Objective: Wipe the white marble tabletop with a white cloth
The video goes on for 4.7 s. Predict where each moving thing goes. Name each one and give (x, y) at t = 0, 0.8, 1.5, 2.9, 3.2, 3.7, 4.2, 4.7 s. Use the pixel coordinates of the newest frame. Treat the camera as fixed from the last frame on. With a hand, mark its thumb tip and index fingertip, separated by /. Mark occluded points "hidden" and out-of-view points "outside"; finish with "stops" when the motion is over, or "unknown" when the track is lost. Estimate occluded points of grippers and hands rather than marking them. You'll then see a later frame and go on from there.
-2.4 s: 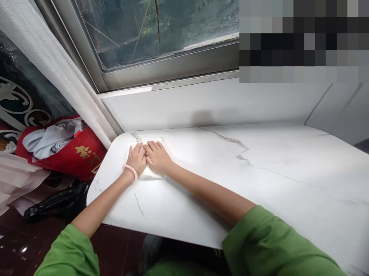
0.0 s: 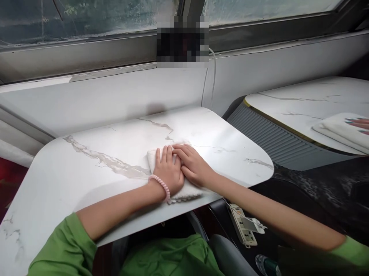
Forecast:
folded white cloth: (173, 175) (159, 123) (214, 179) (205, 120) (212, 130) (237, 171) (228, 157) (185, 123)
left hand: (180, 168)/(177, 153) (160, 116)/(162, 115) (221, 177)/(216, 159) (207, 116)/(205, 110) (216, 126)/(213, 118) (251, 172)/(245, 156) (231, 152)/(231, 143) (187, 117)/(188, 111)
right hand: (181, 166)/(167, 155) (163, 115)/(156, 114) (223, 173)/(209, 162) (209, 115)/(202, 111) (217, 124)/(209, 119) (250, 170)/(237, 157) (232, 151)/(222, 143) (189, 116)/(182, 114)

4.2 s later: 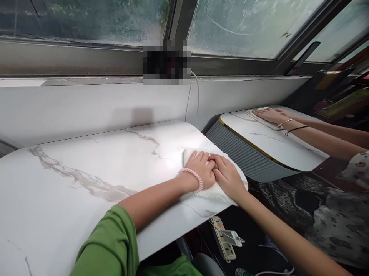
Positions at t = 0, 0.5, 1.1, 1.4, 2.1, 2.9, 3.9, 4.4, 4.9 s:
folded white cloth: (210, 174) (171, 137) (168, 134) (166, 152) (166, 202) (136, 142) (135, 208) (118, 195) (103, 149)
left hand: (213, 170)/(212, 160) (172, 132)/(173, 126) (169, 130)/(169, 125) (171, 145)/(170, 138) (171, 196)/(171, 177) (135, 135)/(137, 128) (135, 199)/(135, 179) (115, 184)/(117, 169) (100, 140)/(103, 135)
right hand: (214, 168)/(204, 160) (175, 131)/(168, 128) (172, 130)/(165, 127) (174, 146)/(166, 141) (172, 194)/(164, 176) (139, 134)/(137, 127) (139, 200)/(135, 178) (119, 190)/(116, 170) (102, 144)/(101, 134)

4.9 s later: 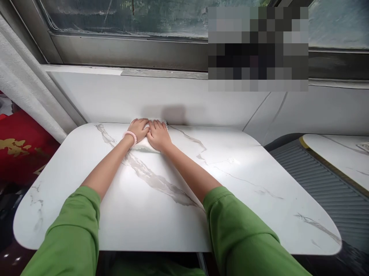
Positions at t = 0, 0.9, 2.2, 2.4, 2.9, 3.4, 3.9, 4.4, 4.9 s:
folded white cloth: (148, 136) (135, 214) (119, 137) (116, 147) (75, 210) (68, 186) (101, 136) (101, 141) (116, 186)
left hand: (148, 127)/(150, 123) (132, 201)/(138, 182) (116, 130)/(120, 124) (112, 139)/(117, 132) (66, 202)/(76, 181) (62, 177)/(70, 164) (98, 129)/(103, 124) (98, 134)/(103, 128) (113, 177)/(118, 163)
right hand: (149, 131)/(150, 121) (132, 223)/(132, 185) (119, 132)/(119, 123) (115, 142)/(116, 131) (66, 209)/(72, 181) (62, 184)/(67, 164) (98, 131)/(102, 122) (99, 136)/(102, 127) (116, 183)/(115, 164)

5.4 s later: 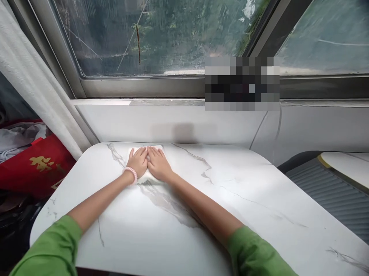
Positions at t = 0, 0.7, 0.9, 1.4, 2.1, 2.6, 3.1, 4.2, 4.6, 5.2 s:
folded white cloth: (146, 164) (154, 158) (160, 173) (181, 241) (189, 161) (188, 154) (216, 210) (223, 162) (225, 164) (336, 266)
left hand: (144, 158)/(150, 150) (152, 152)/(156, 147) (157, 166)/(161, 160) (190, 242)/(187, 219) (192, 154)/(196, 149) (192, 148)/(195, 145) (226, 205)/(222, 186) (228, 155)/(228, 148) (232, 159)/(230, 151) outside/(344, 237)
right hand: (149, 161)/(147, 148) (157, 154)/(154, 145) (161, 169)/(158, 157) (192, 249)/(183, 221) (194, 156)/(188, 146) (194, 150)/(189, 142) (228, 207)/(215, 182) (229, 157)/(220, 147) (232, 159)/(223, 149) (359, 267)/(331, 228)

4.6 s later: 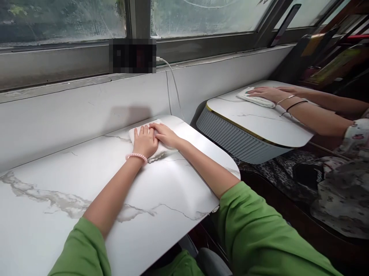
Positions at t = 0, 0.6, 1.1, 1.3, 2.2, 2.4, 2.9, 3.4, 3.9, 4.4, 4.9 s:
folded white cloth: (152, 141) (216, 184) (185, 148) (171, 134) (169, 134) (182, 154) (206, 180) (158, 146) (150, 146) (166, 216) (127, 163)
left hand: (153, 136)/(152, 128) (229, 184)/(216, 162) (188, 141)/(186, 132) (172, 127)/(171, 121) (171, 129)/(167, 122) (186, 147)/(183, 137) (210, 174)/(207, 159) (158, 140)/(159, 133) (152, 141)/(151, 132) (178, 212)/(170, 186) (127, 159)/(130, 147)
right hand: (154, 136)/(147, 129) (224, 177)/(210, 161) (188, 139)/(177, 131) (174, 126)/(165, 120) (172, 128)/(164, 122) (187, 145)/(179, 136) (213, 171)/(201, 159) (161, 139)/(154, 133) (155, 141)/(147, 133) (176, 208)/(162, 187) (129, 159)/(124, 147)

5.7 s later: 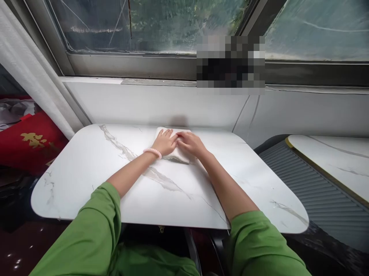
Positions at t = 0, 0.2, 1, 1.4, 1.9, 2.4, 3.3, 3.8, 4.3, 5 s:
folded white cloth: (174, 146) (175, 167) (144, 169) (147, 141) (145, 135) (133, 160) (118, 141) (119, 138) (79, 187) (74, 175)
left hand: (175, 142)/(178, 135) (174, 161)/(180, 152) (143, 162)/(151, 153) (145, 134)/(150, 129) (145, 130)/(149, 125) (131, 155)/(136, 148) (114, 135)/(120, 131) (115, 134)/(120, 129) (73, 185)/(81, 169) (70, 171)/(79, 158)
right hand: (178, 141)/(175, 136) (181, 145)/(181, 152) (149, 160)/(141, 153) (147, 135)/(145, 126) (148, 131)/(146, 123) (134, 156)/(131, 144) (115, 136)/(115, 128) (117, 134)/(116, 127) (74, 186)/(71, 169) (70, 172)/(70, 159)

